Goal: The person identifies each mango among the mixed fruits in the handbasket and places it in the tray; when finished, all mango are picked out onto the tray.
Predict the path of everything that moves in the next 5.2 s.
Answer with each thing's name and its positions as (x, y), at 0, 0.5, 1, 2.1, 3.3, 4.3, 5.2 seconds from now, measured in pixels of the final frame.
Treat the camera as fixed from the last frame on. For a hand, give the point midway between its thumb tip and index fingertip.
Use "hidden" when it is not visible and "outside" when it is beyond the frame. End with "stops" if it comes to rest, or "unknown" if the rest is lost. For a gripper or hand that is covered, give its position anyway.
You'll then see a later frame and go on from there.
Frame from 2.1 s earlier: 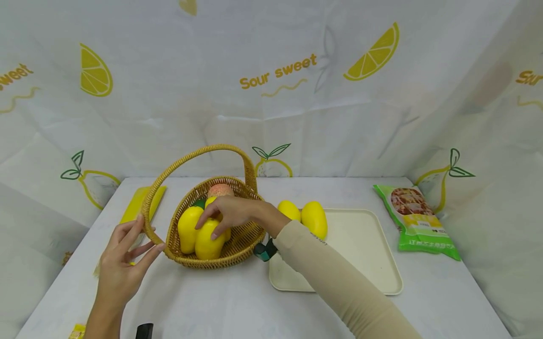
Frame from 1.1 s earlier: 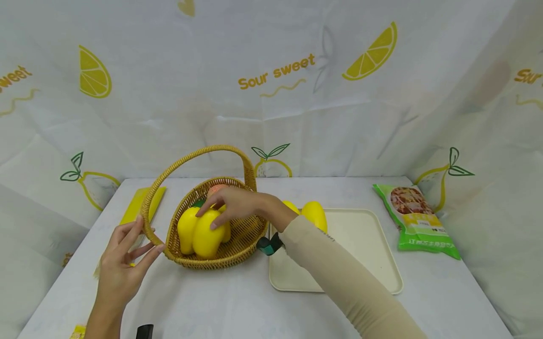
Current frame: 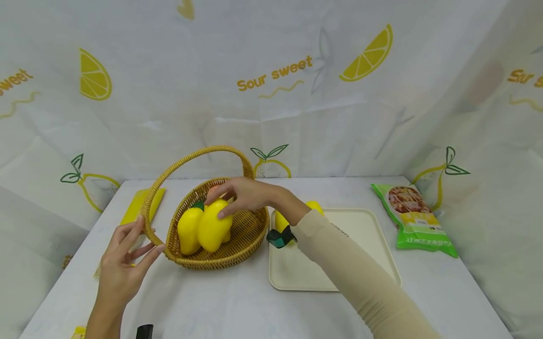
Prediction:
yellow mango: (214, 226) (230, 217) (253, 207) (302, 185) (338, 201) (338, 220) (337, 220)
right hand: (217, 213) (233, 202) (255, 192) (316, 171) (345, 193) (343, 209) (342, 210)

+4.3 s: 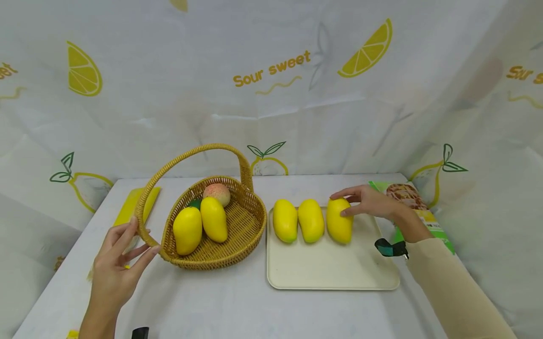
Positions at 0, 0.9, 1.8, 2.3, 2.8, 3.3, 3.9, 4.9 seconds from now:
right hand: (341, 207) (340, 208) (341, 207) (343, 200) (338, 193) (319, 185) (285, 194) (241, 201)

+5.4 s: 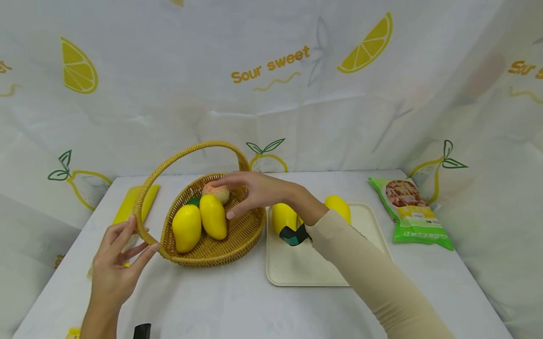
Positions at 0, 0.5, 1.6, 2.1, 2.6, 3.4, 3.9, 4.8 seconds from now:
right hand: (224, 203) (212, 203) (205, 204) (205, 205) (204, 211) (210, 213) (210, 209) (213, 200)

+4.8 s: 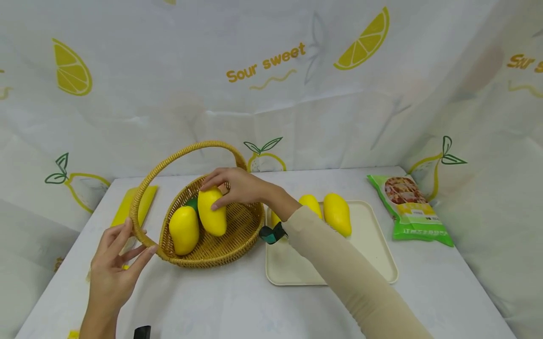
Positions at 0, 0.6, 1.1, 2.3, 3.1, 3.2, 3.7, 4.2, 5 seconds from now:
yellow mango: (212, 211) (215, 207) (223, 204) (269, 200) (298, 226) (300, 230) (304, 250) (303, 257) (302, 256)
right hand: (211, 200) (216, 195) (225, 193) (276, 189) (307, 215) (308, 220) (312, 241) (309, 249) (308, 246)

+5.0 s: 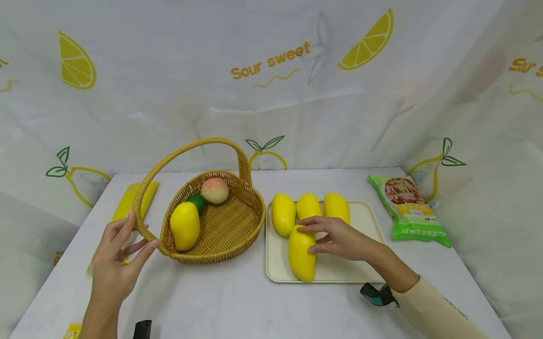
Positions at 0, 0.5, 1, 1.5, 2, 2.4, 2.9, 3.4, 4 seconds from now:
right hand: (309, 243) (311, 243) (313, 244) (313, 245) (312, 242) (312, 234) (297, 227) (273, 217) (252, 214)

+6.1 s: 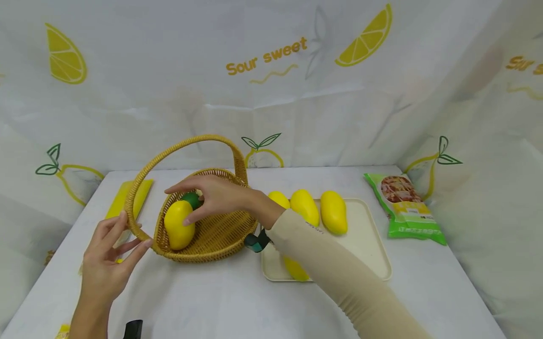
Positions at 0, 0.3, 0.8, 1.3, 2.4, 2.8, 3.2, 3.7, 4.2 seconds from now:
yellow mango: (180, 225) (180, 225) (180, 225) (180, 225) (179, 224) (180, 223) (175, 224) (177, 220) (191, 219)
right hand: (179, 209) (172, 209) (171, 204) (171, 210) (176, 216) (177, 217) (173, 217) (176, 207) (191, 204)

